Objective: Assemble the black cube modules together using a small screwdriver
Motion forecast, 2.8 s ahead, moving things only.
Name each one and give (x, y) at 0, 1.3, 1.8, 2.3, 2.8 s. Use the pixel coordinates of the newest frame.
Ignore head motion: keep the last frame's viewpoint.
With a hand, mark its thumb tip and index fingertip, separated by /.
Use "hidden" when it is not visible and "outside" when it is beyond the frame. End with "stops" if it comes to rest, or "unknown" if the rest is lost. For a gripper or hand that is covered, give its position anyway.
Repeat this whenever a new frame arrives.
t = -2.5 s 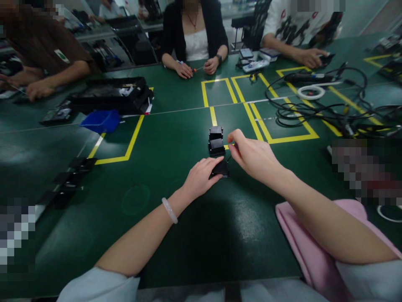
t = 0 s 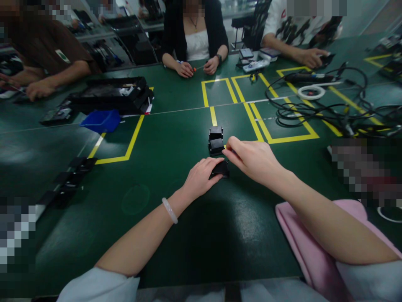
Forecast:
left hand: (222, 176)/(224, 162) (222, 176)/(225, 160) (221, 176)/(225, 161) (210, 170)/(214, 155) (85, 183)/(80, 181)

